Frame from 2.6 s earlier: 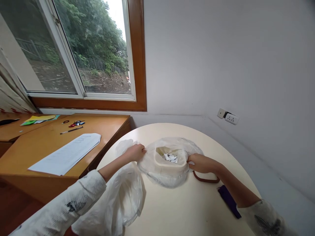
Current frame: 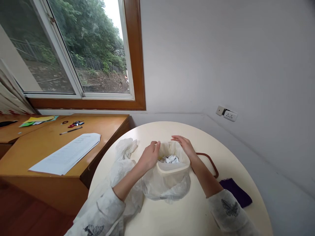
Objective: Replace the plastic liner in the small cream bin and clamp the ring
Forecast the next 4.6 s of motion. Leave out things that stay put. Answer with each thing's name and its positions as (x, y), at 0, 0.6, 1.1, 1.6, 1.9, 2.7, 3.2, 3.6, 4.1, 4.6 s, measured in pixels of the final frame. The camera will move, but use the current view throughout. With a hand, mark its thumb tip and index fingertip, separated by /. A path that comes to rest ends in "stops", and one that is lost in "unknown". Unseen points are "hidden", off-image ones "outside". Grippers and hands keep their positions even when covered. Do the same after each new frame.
small cream bin: (173, 170) (173, 171) (172, 172) (170, 164) stops
brown clamp ring: (206, 165) (206, 165) (206, 165) (206, 165) (202, 165) (190, 142) (167, 148) stops
left hand: (160, 142)/(160, 143) (172, 182)/(151, 146) (171, 186)/(161, 152) (159, 186)/(160, 161) (152, 171)/(150, 159) (153, 153)/(154, 146) (156, 154)/(158, 141) (159, 155)/(160, 144) (161, 158)/(163, 149) (161, 159)/(163, 152)
right hand: (178, 136)/(172, 137) (189, 177)/(185, 141) (174, 182)/(172, 158) (191, 169)/(184, 164) (202, 173)/(199, 169) (188, 160)/(182, 158) (161, 161)/(159, 161) (171, 157)/(166, 152) (180, 149)/(176, 141) (182, 151)/(177, 141)

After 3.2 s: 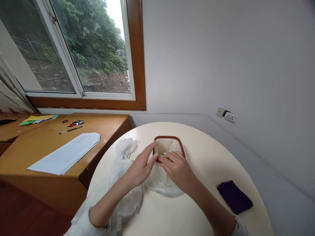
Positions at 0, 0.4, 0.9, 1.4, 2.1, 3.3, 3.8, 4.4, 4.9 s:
small cream bin: (167, 152) (167, 152) (167, 152) (167, 152) (171, 164) (156, 139) stops
white plastic liner with paper scraps: (163, 176) (163, 176) (163, 176) (163, 176) (173, 173) (156, 146) (155, 146) stops
brown clamp ring: (169, 149) (170, 150) (170, 151) (170, 151) (171, 151) (154, 130) stops
purple cloth: (235, 197) (235, 197) (235, 197) (235, 197) (235, 197) (213, 190) (198, 188) (149, 176) (148, 175)
left hand: (157, 155)/(158, 142) (159, 156)/(161, 144) (161, 159)/(163, 150) (161, 160)/(164, 153) (166, 167)/(169, 162) (153, 138)/(154, 138) (150, 139)/(153, 136) (140, 190)/(139, 195) (167, 218)/(171, 198)
right hand: (162, 162)/(159, 162) (172, 158)/(167, 152) (181, 150)/(177, 141) (182, 152)/(177, 142) (204, 171)/(203, 159) (209, 197)/(206, 186) (208, 200)/(197, 188) (151, 189)/(147, 178) (182, 203)/(176, 185)

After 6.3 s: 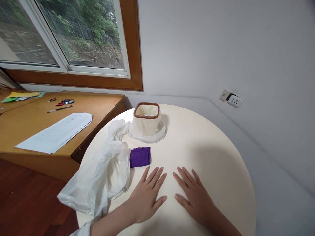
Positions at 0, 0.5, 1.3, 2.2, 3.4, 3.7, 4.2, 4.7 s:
small cream bin: (147, 120) (147, 120) (147, 120) (147, 120) (148, 120) (148, 121) (151, 121) (164, 133)
white plastic liner with paper scraps: (147, 126) (147, 126) (147, 126) (147, 126) (149, 127) (149, 128) (151, 129) (164, 141)
brown clamp ring: (147, 110) (147, 110) (147, 110) (147, 110) (147, 110) (146, 111) (149, 111) (163, 120)

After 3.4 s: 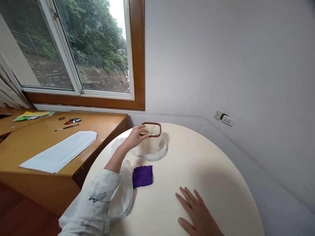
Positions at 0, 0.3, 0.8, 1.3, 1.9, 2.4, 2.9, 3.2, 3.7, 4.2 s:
small cream bin: (152, 138) (152, 139) (154, 139) (167, 150) (179, 164) (175, 163) (174, 163) (173, 164) (174, 166) (175, 166)
white plastic liner with paper scraps: (152, 145) (152, 145) (154, 146) (167, 159) (177, 174) (172, 175) (172, 174) (171, 174) (173, 173) (174, 173)
brown clamp ring: (151, 129) (150, 130) (153, 130) (166, 138) (178, 151) (177, 150) (176, 150) (176, 150) (179, 147) (183, 143)
left hand: (150, 135)/(149, 133) (150, 137)/(150, 137) (153, 138)/(153, 138) (167, 148)/(165, 148) (180, 166)/(180, 159) (175, 167)/(168, 138) (174, 167)/(167, 137) (173, 167)/(166, 135) (175, 167)/(163, 133) (174, 170)/(175, 147)
right hand: (182, 218)/(176, 195) (182, 218)/(176, 195) (182, 218)/(176, 194) (183, 218)/(177, 194) (193, 176)/(187, 165) (177, 163)/(175, 164) (175, 163)/(176, 165) (174, 161)/(177, 160) (180, 156)/(182, 157) (182, 155)/(186, 158)

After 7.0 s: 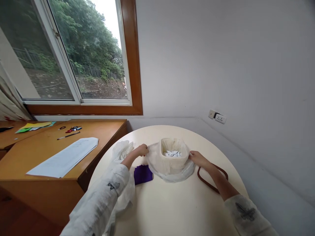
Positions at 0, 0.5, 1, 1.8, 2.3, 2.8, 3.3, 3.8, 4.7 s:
small cream bin: (173, 159) (173, 159) (173, 159) (173, 159) (169, 154) (165, 141) (159, 131) stops
white plastic liner with paper scraps: (171, 161) (173, 144) (172, 153) (171, 131) (190, 120) (209, 108) (172, 130) (170, 148) (150, 168)
left hand: (152, 150)/(151, 149) (145, 130)/(143, 129) (133, 151)/(134, 149) (169, 115)/(170, 117) (169, 150)/(169, 144) (167, 142)/(164, 144) (189, 138)/(186, 132) (178, 142)/(174, 147) (154, 162)/(168, 165)
right hand: (187, 154)/(190, 157) (203, 146)/(202, 141) (217, 173)/(204, 155) (168, 123)/(165, 120) unknown

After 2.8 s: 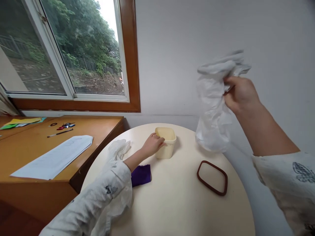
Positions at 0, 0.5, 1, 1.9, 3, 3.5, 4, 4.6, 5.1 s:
small cream bin: (166, 143) (161, 134) stops
white plastic liner with paper scraps: (216, 108) (174, 131) (171, 150) (149, 172) (182, 165) (174, 177) (172, 176) (170, 162) (168, 156)
left hand: (166, 143)/(163, 144) (192, 140)/(188, 133) (179, 144)/(175, 149) (153, 166)/(168, 169) (171, 154)/(178, 145) unknown
right hand: (219, 78)/(220, 78) (180, 114)/(179, 113) (205, 112)/(212, 103) (185, 160)/(186, 162) unknown

